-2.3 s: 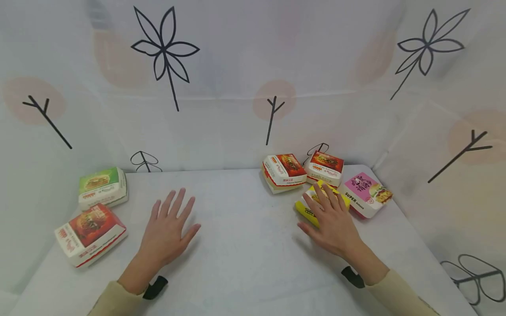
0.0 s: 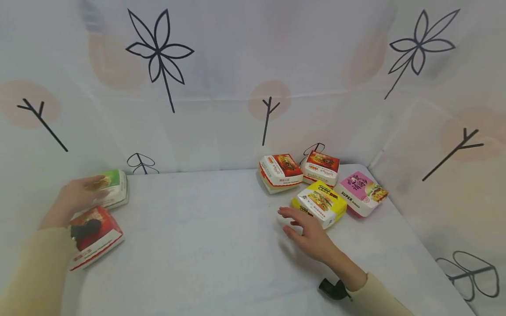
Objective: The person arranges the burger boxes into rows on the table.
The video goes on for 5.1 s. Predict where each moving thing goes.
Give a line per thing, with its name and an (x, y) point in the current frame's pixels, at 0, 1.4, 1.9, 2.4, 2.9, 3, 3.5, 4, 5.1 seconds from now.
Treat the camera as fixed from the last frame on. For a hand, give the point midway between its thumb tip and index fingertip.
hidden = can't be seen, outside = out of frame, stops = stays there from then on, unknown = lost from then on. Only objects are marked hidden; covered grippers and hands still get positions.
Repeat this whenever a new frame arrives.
green and white burger box: (106, 190) (152, 192) (174, 194) (190, 193) (199, 193) (200, 193) (203, 194) (202, 193) (200, 188)
left hand: (109, 186) (150, 183) (172, 185) (189, 185) (199, 183) (201, 184) (204, 183) (191, 186) (195, 183)
right hand: (288, 221) (280, 212) (270, 202) (250, 191) (231, 184) (228, 183) (223, 186) (223, 186) (219, 188)

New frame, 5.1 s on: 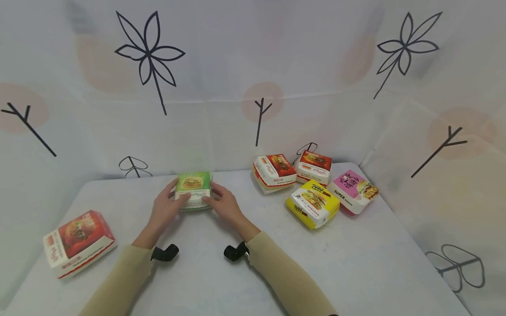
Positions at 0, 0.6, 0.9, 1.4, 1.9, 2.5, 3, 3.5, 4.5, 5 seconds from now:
red and white burger box: (79, 243) (79, 243) (79, 243) (79, 243) (79, 243) (85, 242) (110, 237) (139, 233) (185, 235) (186, 234)
left hand: (189, 185) (188, 182) (185, 180) (148, 185) unknown
right hand: (213, 190) (214, 187) (214, 187) (215, 186) (216, 188) (220, 188) (224, 190) (228, 193) (206, 220) (207, 223)

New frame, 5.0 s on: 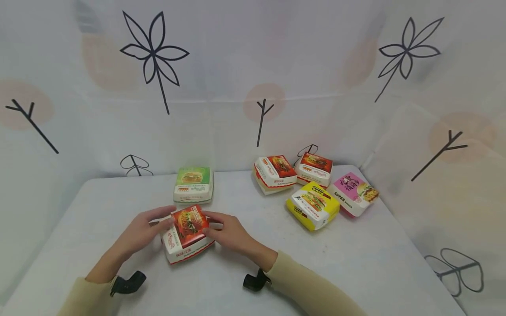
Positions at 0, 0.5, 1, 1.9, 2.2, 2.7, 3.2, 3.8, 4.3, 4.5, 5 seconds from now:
red and white burger box: (187, 233) (185, 234) (185, 234) (190, 232) (190, 232) (190, 231) (190, 230) (189, 226) (190, 221) stops
right hand: (207, 222) (205, 223) (208, 229) (215, 220) (217, 218) (218, 229) (212, 232) (209, 230) (210, 224) stops

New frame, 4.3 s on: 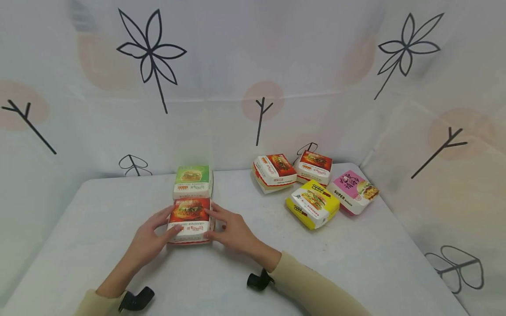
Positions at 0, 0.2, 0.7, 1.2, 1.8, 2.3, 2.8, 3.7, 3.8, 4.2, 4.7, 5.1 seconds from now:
red and white burger box: (275, 172) (275, 172) (275, 172) (275, 172) (275, 172) (275, 172) (275, 172) (274, 172) (274, 172) (272, 173) (266, 174) (259, 176)
right hand: (209, 224) (210, 221) (208, 222) (206, 223) (209, 224) (227, 210) (261, 175) (291, 167) (289, 169) (286, 171) (283, 171) (277, 173)

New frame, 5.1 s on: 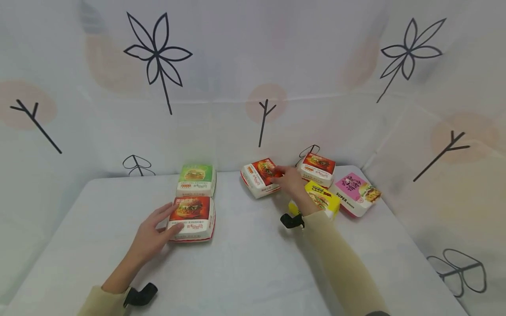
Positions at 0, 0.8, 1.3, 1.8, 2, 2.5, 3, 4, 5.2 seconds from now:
red and white burger box: (262, 177) (253, 179) (250, 181) stops
left hand: (186, 214) (187, 188) (218, 173) (242, 169) (247, 171) (247, 175) (246, 174) (245, 179) (246, 180)
right hand: (279, 174) (271, 176) (270, 176) (269, 176) (269, 176) (271, 176) (269, 179) stops

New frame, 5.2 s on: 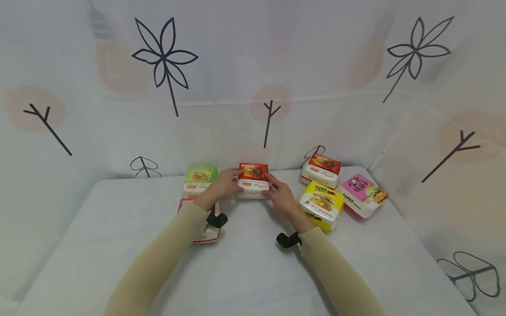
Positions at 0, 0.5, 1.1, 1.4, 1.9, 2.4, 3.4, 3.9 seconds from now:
yellow burger box: (321, 206) (321, 206) (321, 206) (321, 206) (321, 206) (321, 206) (311, 207) (293, 210)
right hand: (270, 182) (269, 180) (271, 181) (277, 178) (317, 181) (349, 191) (334, 202) (316, 205)

